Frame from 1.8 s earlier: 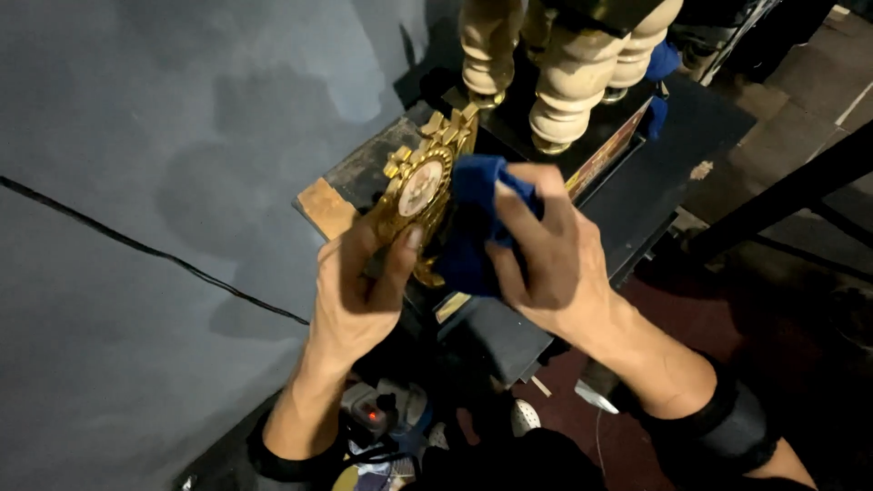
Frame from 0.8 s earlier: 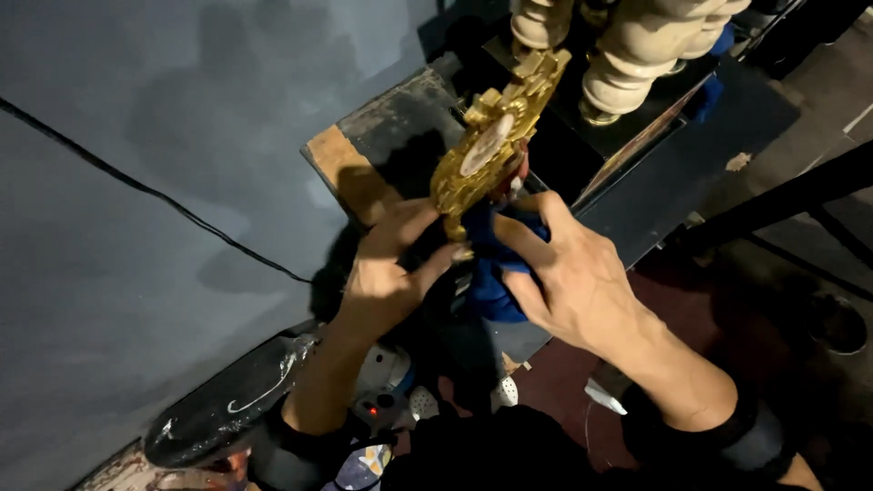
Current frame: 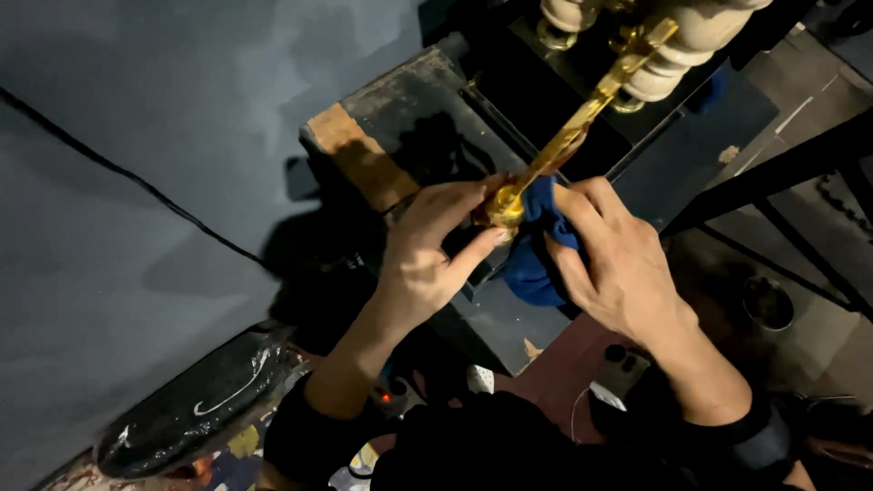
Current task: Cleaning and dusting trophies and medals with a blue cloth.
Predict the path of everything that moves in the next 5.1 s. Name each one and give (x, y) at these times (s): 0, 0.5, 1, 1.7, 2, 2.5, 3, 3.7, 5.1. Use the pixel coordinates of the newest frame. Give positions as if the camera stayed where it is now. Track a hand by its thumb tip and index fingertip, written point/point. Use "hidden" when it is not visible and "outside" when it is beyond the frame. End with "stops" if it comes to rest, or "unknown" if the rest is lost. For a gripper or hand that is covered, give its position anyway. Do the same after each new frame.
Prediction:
small gold trophy with black base and ribbon: (529, 180) (523, 175) (518, 167) (515, 154) (522, 156) (520, 152) (507, 149) (513, 144) (543, 164)
blue cloth: (537, 245) (539, 276) (535, 261) (582, 246) (607, 272) (619, 261) (604, 302) (600, 314) (526, 291)
left hand: (500, 237)/(486, 180) (495, 225)/(481, 174) (494, 217)/(481, 171) (508, 259)/(467, 170) (522, 256)/(477, 173) (515, 264)/(477, 162) (499, 238)/(483, 159) (490, 234)/(483, 153) (508, 256)/(464, 177)
right hand: (555, 244)/(550, 190) (553, 292)/(546, 238) (548, 262)/(547, 211) (582, 219)/(546, 181) (617, 273)/(579, 246) (634, 258)/(621, 211) (611, 305)/(610, 259) (603, 311)/(606, 280) (539, 284)/(518, 216)

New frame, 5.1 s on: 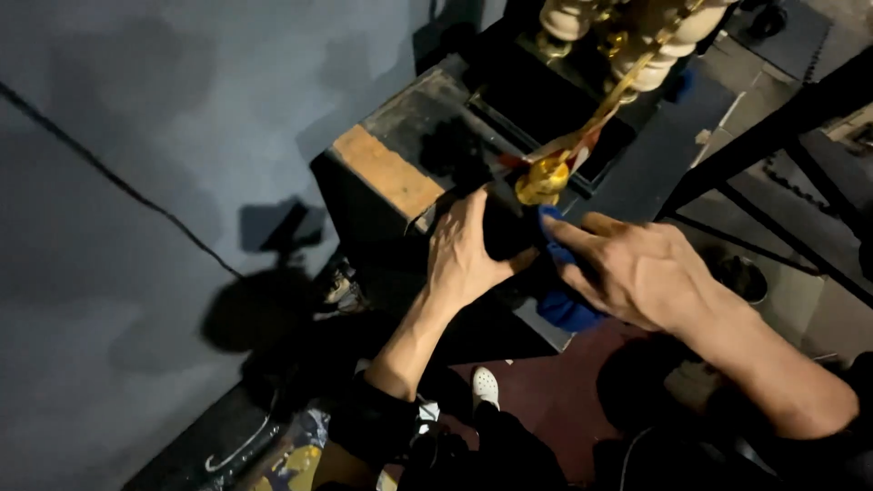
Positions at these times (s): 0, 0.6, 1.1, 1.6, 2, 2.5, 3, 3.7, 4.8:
small gold trophy with black base and ribbon: (557, 166) (553, 159) (567, 154) (601, 172) (598, 169) (590, 168) (592, 164) (573, 161) (551, 166)
blue cloth: (562, 280) (477, 237) (540, 285) (604, 294) (557, 289) (511, 256) (576, 286) (580, 254) (601, 247)
left hand: (531, 254)/(484, 184) (502, 234)/(488, 185) (507, 254)/(483, 189) (537, 259)/(505, 186) (532, 257)/(513, 185) (520, 229)/(518, 207) (546, 258)/(503, 186) (533, 249)/(501, 177) (565, 248)/(519, 162)
right hand: (573, 272)/(546, 212) (504, 241)/(500, 196) (546, 287)/(538, 220) (617, 293)/(598, 235) (567, 286)/(568, 223) (512, 242)/(534, 181) (588, 279)/(580, 230) (588, 267)/(576, 219) (607, 257)/(584, 210)

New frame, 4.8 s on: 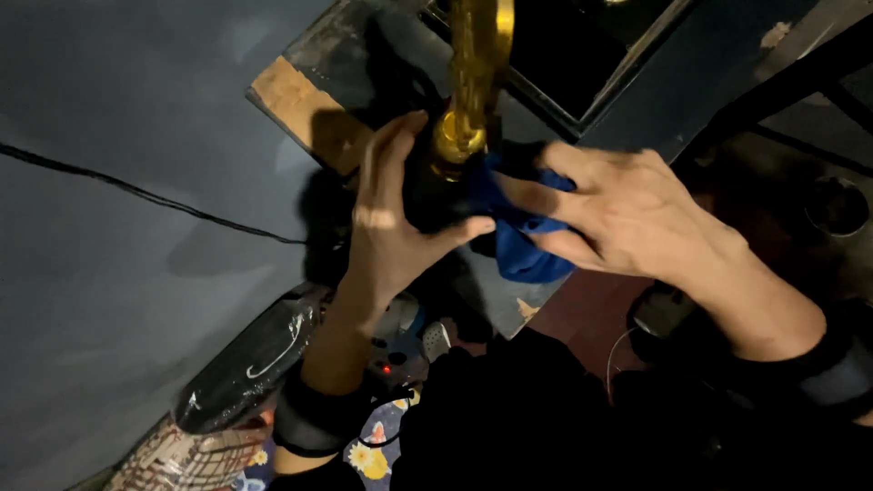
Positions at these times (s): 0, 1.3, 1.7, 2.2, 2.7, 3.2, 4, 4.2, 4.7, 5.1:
small gold trophy with black base and ribbon: (464, 120) (467, 134) (463, 134) (477, 125) (480, 112) (483, 102) (476, 103) (484, 110) (492, 128) (493, 131)
blue cloth: (525, 225) (558, 227) (567, 204) (560, 213) (552, 213) (530, 202) (513, 199) (522, 207) (526, 207) (511, 223)
left hand: (489, 222)/(414, 119) (483, 201)/(437, 144) (467, 203)/(419, 140) (476, 204)/(422, 123) (472, 192)/(433, 106) (479, 188)/(450, 100) (487, 196)/(448, 106) (481, 193)/(448, 109) (480, 197)/(444, 115) (482, 201)/(444, 122)
right hand: (534, 237)/(505, 179) (560, 217)/(521, 169) (570, 190)/(548, 148) (565, 207)/(538, 152) (570, 223)/(549, 155) (526, 215)/(543, 146) (520, 178)/(541, 113) (530, 198)/(546, 134) (541, 230)/(522, 162) (531, 230)/(521, 175)

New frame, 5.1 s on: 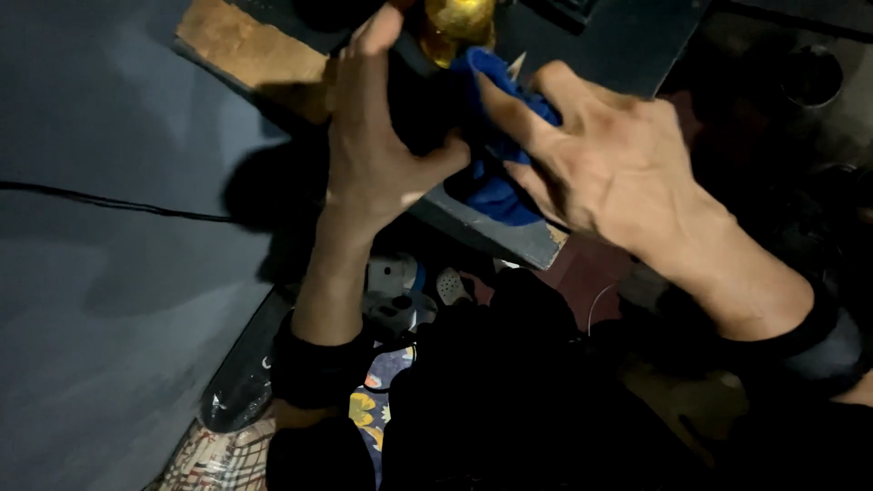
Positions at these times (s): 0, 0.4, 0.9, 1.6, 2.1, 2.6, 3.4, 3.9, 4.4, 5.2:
small gold trophy with black base and ribbon: (453, 34) (449, 34) (473, 33) (411, 12) outside outside outside outside outside outside
blue cloth: (496, 143) (462, 125) (572, 143) (553, 102) (736, 146) (734, 137) (693, 148) (691, 164) (822, 81) (525, 24)
left hand: (456, 127)/(392, 31) (461, 142)/(387, 29) (464, 139)/(391, 37) (460, 135)/(373, 14) (378, 92)/outside outside outside outside (382, 27)/outside (518, 227)/(503, 181)
right hand: (521, 147)/(497, 80) (484, 157)/(444, 63) (599, 142)/(581, 63) (533, 51)/(488, 24) (732, 112)/(684, 99) (742, 109)/(717, 100) (692, 126)/(673, 122) (684, 143)/(664, 138) (811, 95)/(804, 13) (513, 115)/(489, 53)

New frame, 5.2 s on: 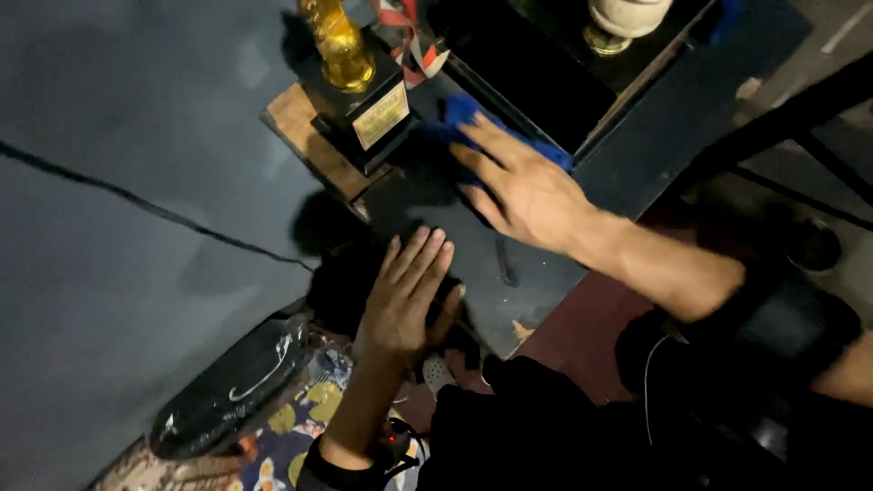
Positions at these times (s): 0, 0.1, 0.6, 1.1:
blue cloth: (484, 136) (467, 132) (500, 72) (493, 89)
right hand: (469, 196)/(457, 150) (452, 188)/(440, 139) (450, 122)/(439, 81) (485, 136)/(484, 95)

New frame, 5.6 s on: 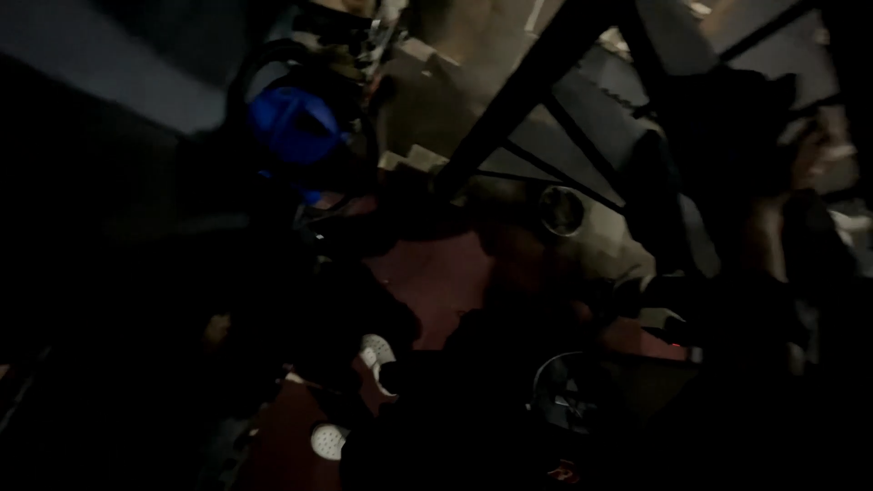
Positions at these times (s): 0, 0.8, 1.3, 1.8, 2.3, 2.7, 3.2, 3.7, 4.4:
blue cloth: hidden outside (230, 248) (149, 86) (27, 25) outside (181, 94) (180, 26) (77, 111)
right hand: (696, 114)/(709, 89) (381, 358)/(355, 336) (257, 247)/(210, 209) (245, 144)/(163, 137) (121, 59)/(45, 55) (112, 27)/(24, 5) (265, 91)/(201, 104) outside (79, 119)/(49, 116)

